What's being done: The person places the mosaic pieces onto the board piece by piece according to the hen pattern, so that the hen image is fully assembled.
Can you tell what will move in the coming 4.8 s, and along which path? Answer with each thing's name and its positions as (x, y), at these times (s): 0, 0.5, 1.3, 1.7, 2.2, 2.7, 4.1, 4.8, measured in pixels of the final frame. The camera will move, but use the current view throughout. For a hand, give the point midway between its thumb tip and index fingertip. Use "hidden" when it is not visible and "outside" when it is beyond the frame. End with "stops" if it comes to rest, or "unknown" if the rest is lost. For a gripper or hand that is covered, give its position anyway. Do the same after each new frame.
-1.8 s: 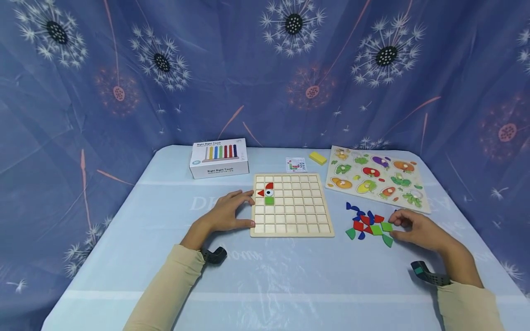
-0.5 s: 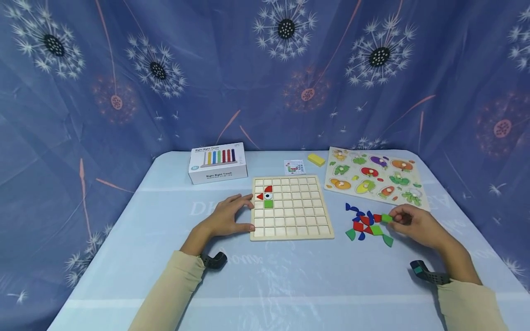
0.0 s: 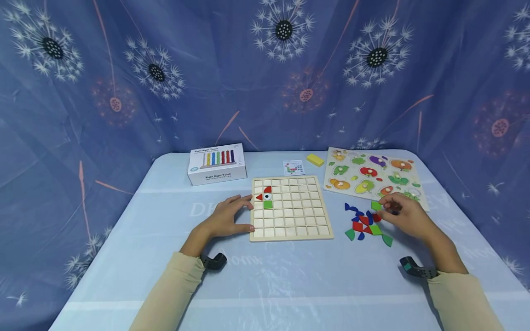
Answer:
light green square tile: (376, 206) (340, 191) (277, 200) (268, 211) stops
right hand: (383, 210) (344, 194) (280, 204) (270, 215) (270, 216) (270, 216) (307, 215) (373, 218)

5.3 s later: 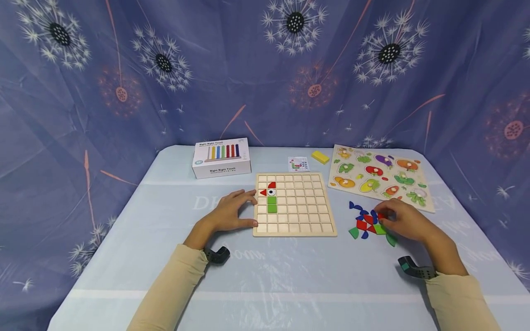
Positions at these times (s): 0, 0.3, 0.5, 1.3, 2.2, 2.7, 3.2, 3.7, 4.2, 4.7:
dark green quarter-circle tile: (392, 240) (392, 240) (390, 238) (391, 227) (356, 206) (307, 202) (274, 213) (273, 217) stops
right hand: (381, 219) (390, 235) (393, 241) (395, 234) (359, 211) (310, 206) (276, 217) (274, 222) stops

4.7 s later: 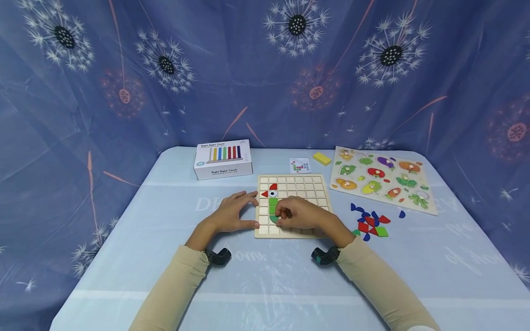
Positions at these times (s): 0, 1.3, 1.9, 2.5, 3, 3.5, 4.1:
light green square tile: (382, 232) (382, 232) (381, 232) (376, 218) (346, 205) (298, 208) (286, 217)
right hand: (277, 223) (389, 238) (388, 238) (381, 224) (350, 211) (303, 212) (290, 222)

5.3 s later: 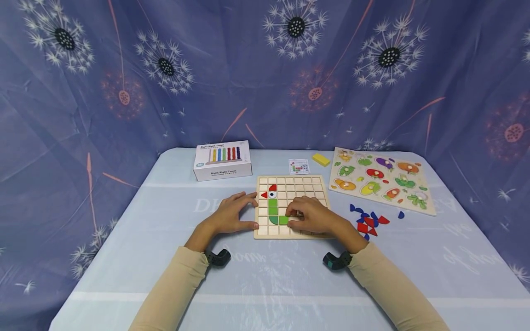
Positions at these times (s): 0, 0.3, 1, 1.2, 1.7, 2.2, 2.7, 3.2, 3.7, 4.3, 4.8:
dark green quarter-circle tile: (355, 236) (355, 236) (355, 236) (354, 235) (351, 233) (351, 233) (351, 232) (327, 219) (298, 216) (294, 219) (293, 219)
right hand: (288, 223) (289, 222) (351, 230) (356, 237) (354, 237) (353, 237) (353, 236) (328, 221) (298, 219) stops

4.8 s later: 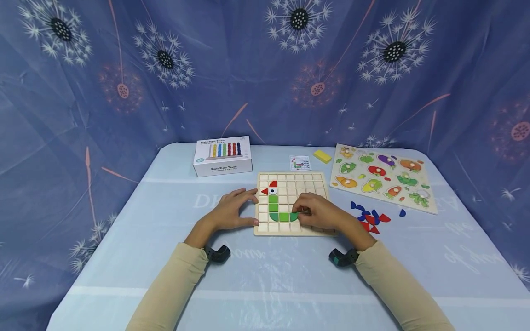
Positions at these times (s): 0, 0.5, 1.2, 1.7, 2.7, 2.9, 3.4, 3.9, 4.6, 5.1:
red triangle tile: (375, 230) (375, 230) (375, 230) (375, 230) (372, 231) (372, 231) (372, 231) (373, 230) (365, 221) (325, 215)
right hand: (296, 218) (295, 218) (349, 215) (376, 233) (373, 235) (374, 235) (376, 236) (377, 235) (368, 226) (328, 219)

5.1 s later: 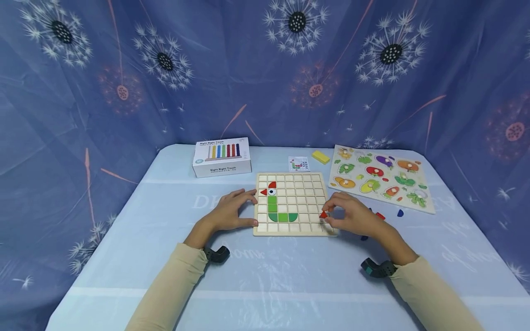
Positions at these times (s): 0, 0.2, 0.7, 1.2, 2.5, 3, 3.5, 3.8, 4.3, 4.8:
red triangle tile: (324, 215) (302, 217) (284, 227) stops
right hand: (327, 219) (305, 221) (286, 231) (286, 232) (327, 215) (381, 221) (381, 220) (383, 221) (385, 221) (381, 216)

